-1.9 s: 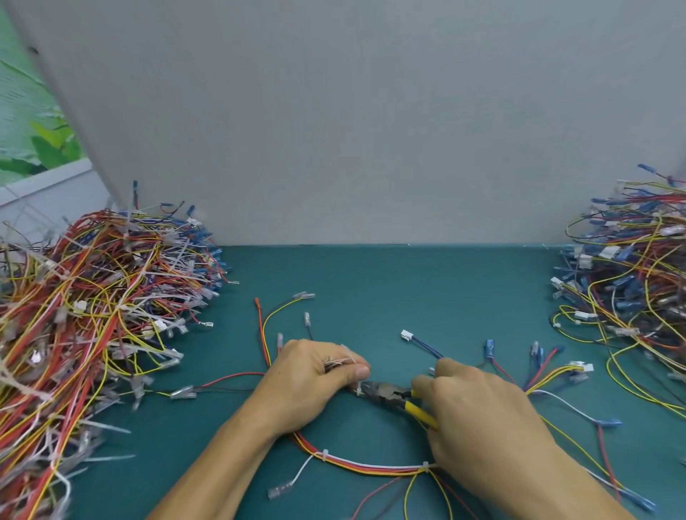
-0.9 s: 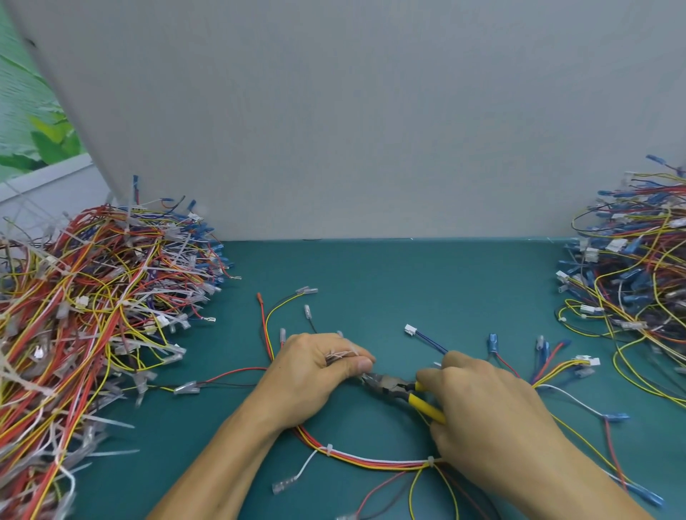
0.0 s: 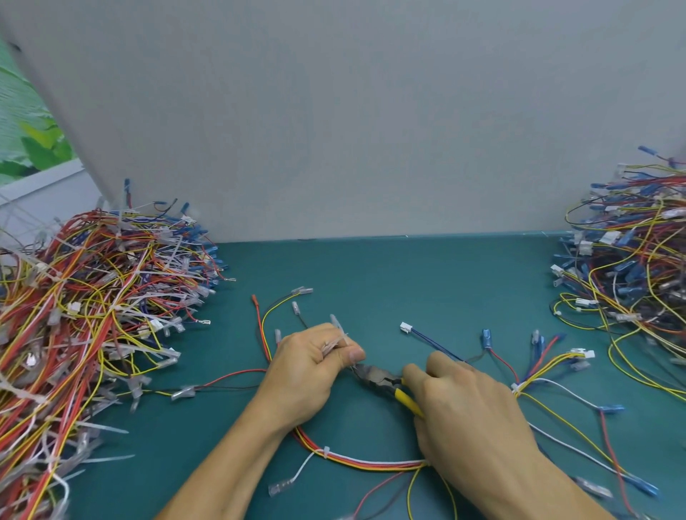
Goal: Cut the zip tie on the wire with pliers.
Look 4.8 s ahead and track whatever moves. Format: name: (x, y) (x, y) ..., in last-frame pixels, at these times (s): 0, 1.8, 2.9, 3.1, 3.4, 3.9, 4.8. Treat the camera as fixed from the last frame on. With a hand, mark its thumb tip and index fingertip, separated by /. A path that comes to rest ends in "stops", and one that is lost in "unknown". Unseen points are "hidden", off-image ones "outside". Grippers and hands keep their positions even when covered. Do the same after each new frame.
yellow-handled cutting pliers: (396, 389) (522, 336) (605, 207) (591, 248) (576, 262) (557, 227) (549, 224)
multicolored wire harness: (370, 465) (401, 457) (399, 281) (408, 280) (410, 269) (403, 311) (407, 325)
left hand: (356, 347)/(356, 362) (411, 495)/(403, 479) (272, 245)/(264, 241) (288, 249)/(280, 242) (296, 248)/(284, 242) (312, 255)/(305, 219) (348, 281)/(348, 275)
right hand: (442, 468)/(434, 424) (533, 364)/(548, 372) (529, 225)/(561, 212) (531, 234)/(549, 229) (529, 243)/(544, 239) (506, 244)/(513, 237) (493, 244)/(508, 225)

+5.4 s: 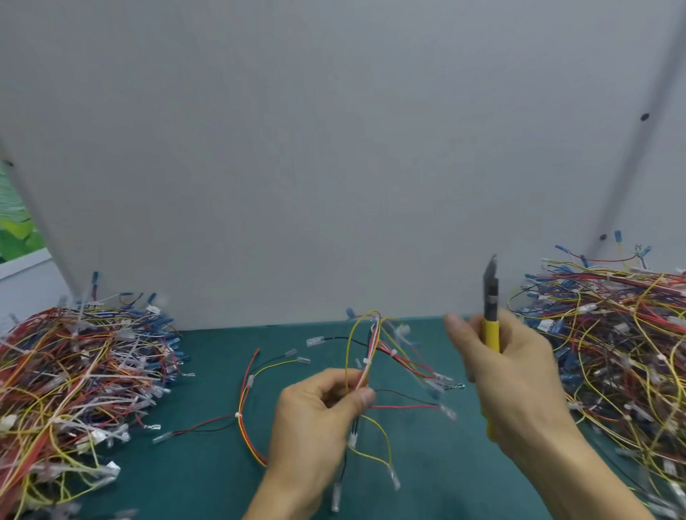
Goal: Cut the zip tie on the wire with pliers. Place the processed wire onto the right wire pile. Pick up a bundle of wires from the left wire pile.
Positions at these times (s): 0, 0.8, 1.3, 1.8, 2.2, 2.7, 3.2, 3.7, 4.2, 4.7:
yellow-handled cutting pliers: (491, 327) (435, 348) (566, 326) (669, 308) (683, 300) outside (409, 441) (408, 463) stops
multicolored wire harness: (352, 429) (391, 383) (552, 369) outside outside outside hidden hidden hidden hidden
left hand: (373, 394)/(377, 375) (417, 416)/(406, 331) (379, 377)/(377, 348) (364, 430)/(359, 394) (367, 439)/(360, 406) (366, 440)/(360, 407) (364, 442)/(355, 410) (317, 413)/(306, 397) (135, 319)/(142, 319) (37, 350)/(21, 338)
right hand: (446, 312)/(464, 344) (397, 339)/(394, 341) unknown

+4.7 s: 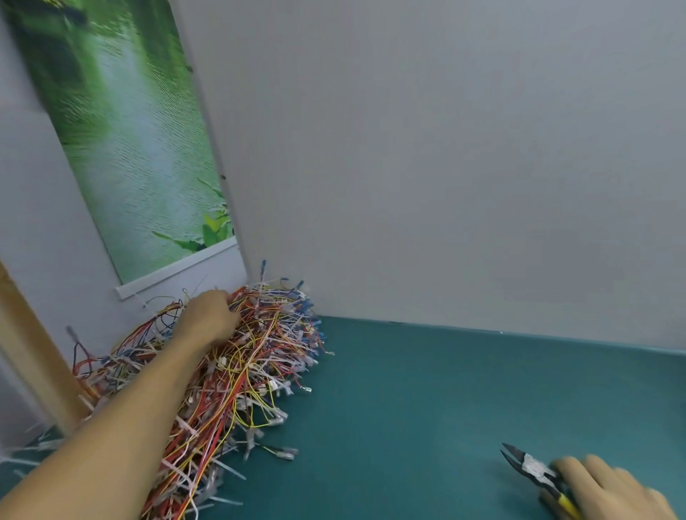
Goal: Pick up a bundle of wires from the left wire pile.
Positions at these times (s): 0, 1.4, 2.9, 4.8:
yellow-handled cutting pliers: (558, 490) (559, 488) (454, 322) hidden
multicolored wire harness: (209, 348) (313, 407) (403, 379) hidden
left hand: (235, 313)/(225, 303) (360, 361)/(368, 366) (409, 383)/(393, 396) unknown
right hand: (530, 439)/(554, 483) outside/(561, 514) (413, 324)/(432, 331) unknown

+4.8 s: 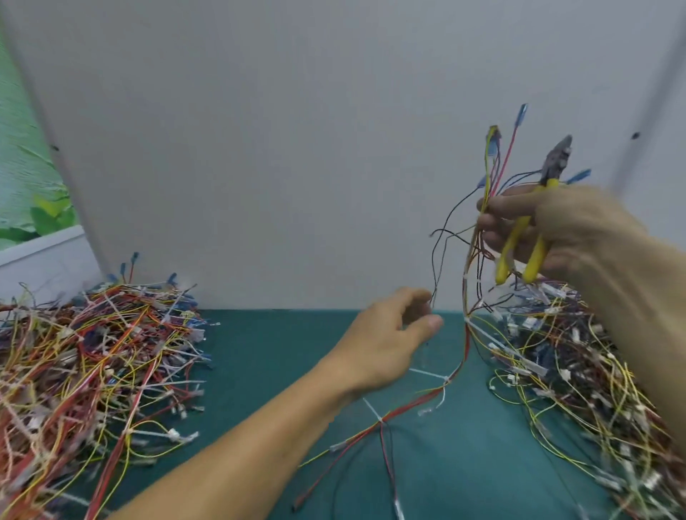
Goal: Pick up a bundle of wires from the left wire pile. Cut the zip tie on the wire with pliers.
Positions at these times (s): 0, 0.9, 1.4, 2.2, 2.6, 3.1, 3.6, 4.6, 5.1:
yellow-handled cutting pliers: hidden (591, 241) (586, 234) (469, 387) (458, 354) (360, 378) (418, 323) (585, 421) (469, 397)
multicolored wire harness: hidden (486, 359) (476, 358) outside outside outside (403, 502) (371, 511) (366, 506)

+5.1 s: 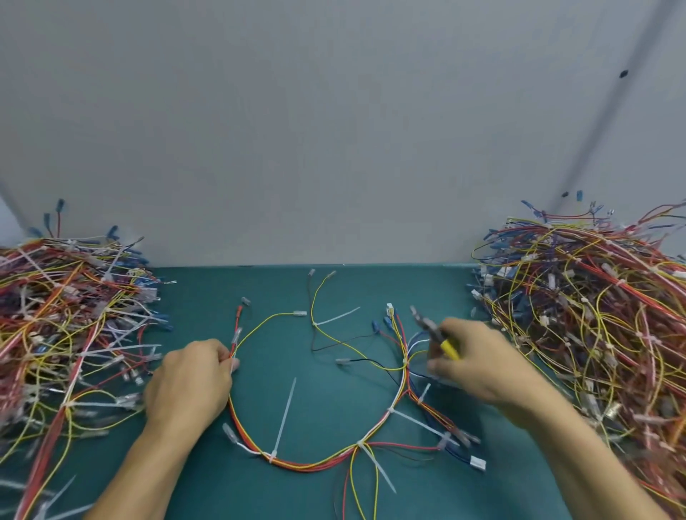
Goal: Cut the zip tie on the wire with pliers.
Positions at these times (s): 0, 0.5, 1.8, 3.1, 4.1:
yellow-handled cutting pliers: (447, 345) (433, 374) (460, 346) (452, 349) (443, 384)
multicolored wire harness: (343, 454) (336, 450) (332, 458) (325, 452) (334, 446)
left hand: (233, 352)/(228, 362) (224, 346)/(221, 347) (243, 328)/(249, 316) (422, 379)/(411, 369) (393, 364)/(398, 374)
right hand: (427, 364)/(438, 355) (420, 385)/(428, 379) (433, 351)/(447, 356) (451, 370)/(448, 345) (454, 382)/(440, 364)

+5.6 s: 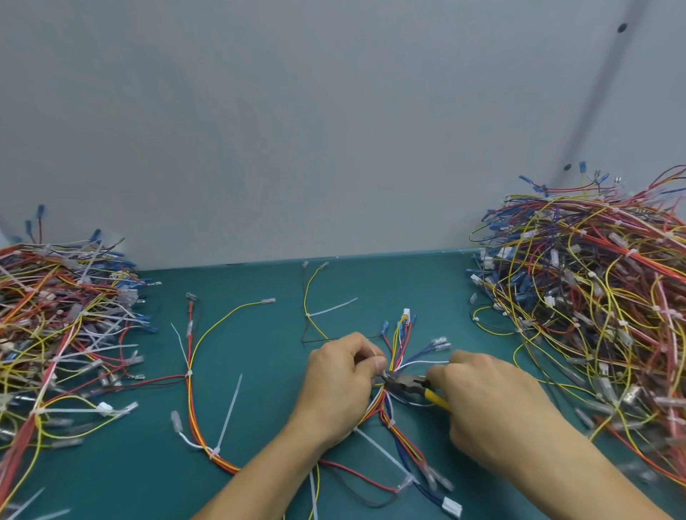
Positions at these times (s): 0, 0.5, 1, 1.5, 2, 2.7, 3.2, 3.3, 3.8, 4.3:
yellow-handled cutting pliers: (426, 391) (427, 386) (436, 368) (455, 402) (454, 430) (436, 435) (432, 433) (431, 433) (442, 410) (415, 371)
left hand: (377, 356)/(381, 367) (381, 352)/(382, 365) (334, 331)/(344, 338) (368, 399)/(376, 379) (395, 393)/(397, 402) (393, 385)/(393, 397) (391, 382)/(395, 381) (389, 380)/(395, 379) (337, 344)/(343, 346) (378, 413)/(367, 399)
right hand: (448, 385)/(432, 376) (451, 381)/(438, 373) (447, 365)/(430, 346) (469, 395)/(455, 378) (468, 428)/(453, 404) (456, 433)/(444, 426) (456, 434)/(437, 428) (457, 437)/(441, 430) (452, 414)/(458, 404) (428, 370)/(427, 357)

